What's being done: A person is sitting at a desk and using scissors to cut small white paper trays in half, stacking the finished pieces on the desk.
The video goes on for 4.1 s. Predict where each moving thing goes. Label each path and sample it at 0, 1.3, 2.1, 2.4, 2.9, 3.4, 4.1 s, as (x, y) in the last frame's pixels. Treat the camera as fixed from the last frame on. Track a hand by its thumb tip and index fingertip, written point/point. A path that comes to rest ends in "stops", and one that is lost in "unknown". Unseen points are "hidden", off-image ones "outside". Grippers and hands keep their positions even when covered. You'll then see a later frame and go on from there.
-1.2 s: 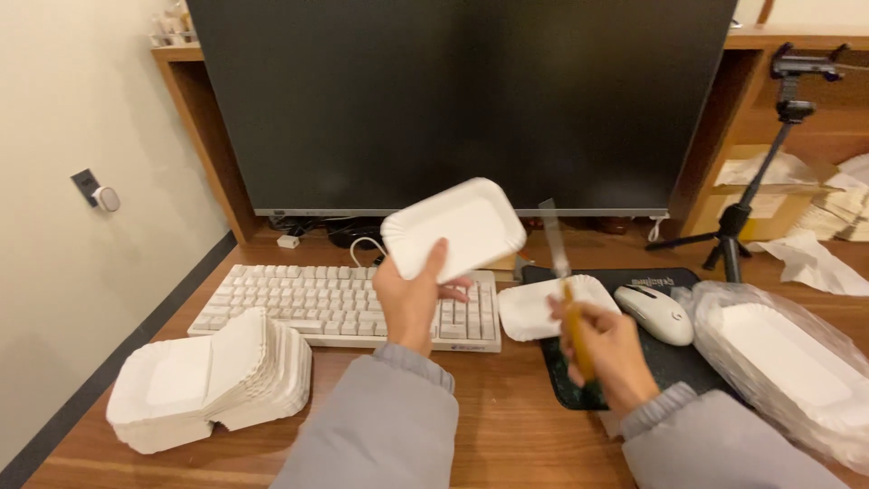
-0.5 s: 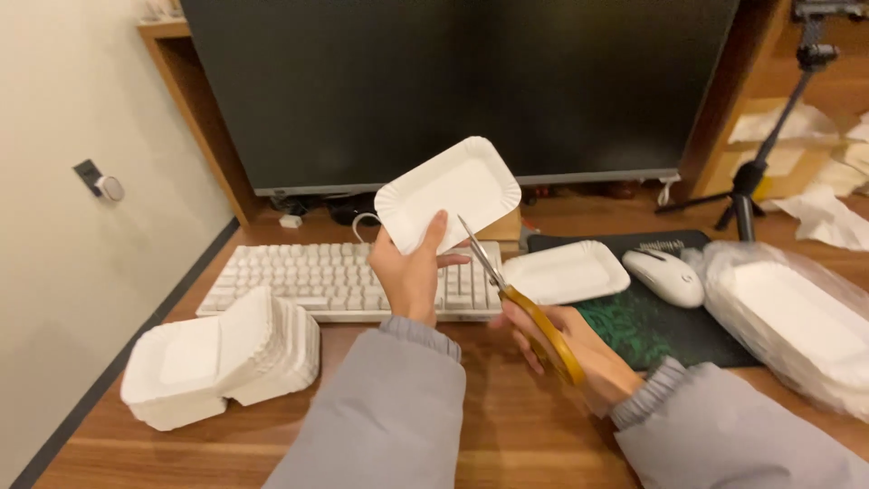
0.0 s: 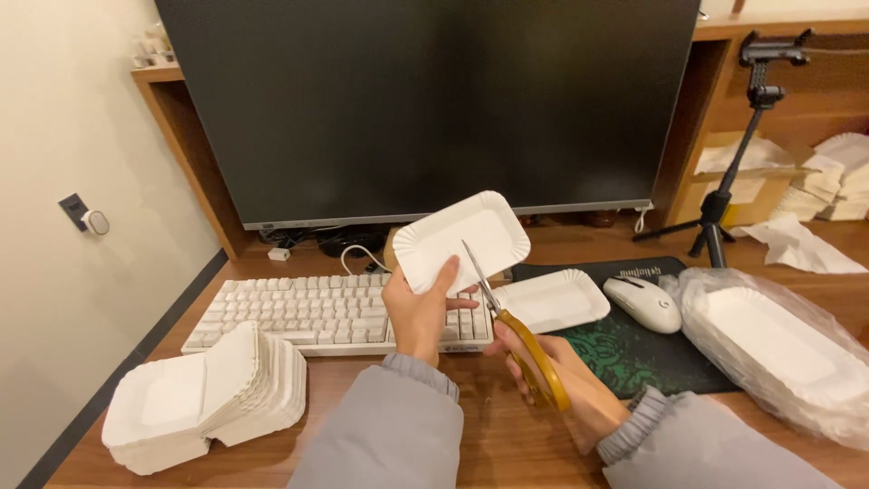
white paper tray: (462, 244) (463, 245) (466, 248) (467, 252) (461, 262) (482, 265) (498, 277)
left hand: (457, 259)/(439, 252) (458, 261)/(441, 249) (458, 264)/(443, 251) (460, 268)/(445, 256) (458, 278)/(411, 247) (478, 287)/(439, 243) (496, 297)/(458, 251)
right hand: (496, 322)/(482, 358) (498, 326)/(484, 363) (498, 330)/(494, 370) (498, 337)/(507, 378) (494, 346)/(509, 388) (499, 335)/(504, 377) (503, 330)/(508, 374)

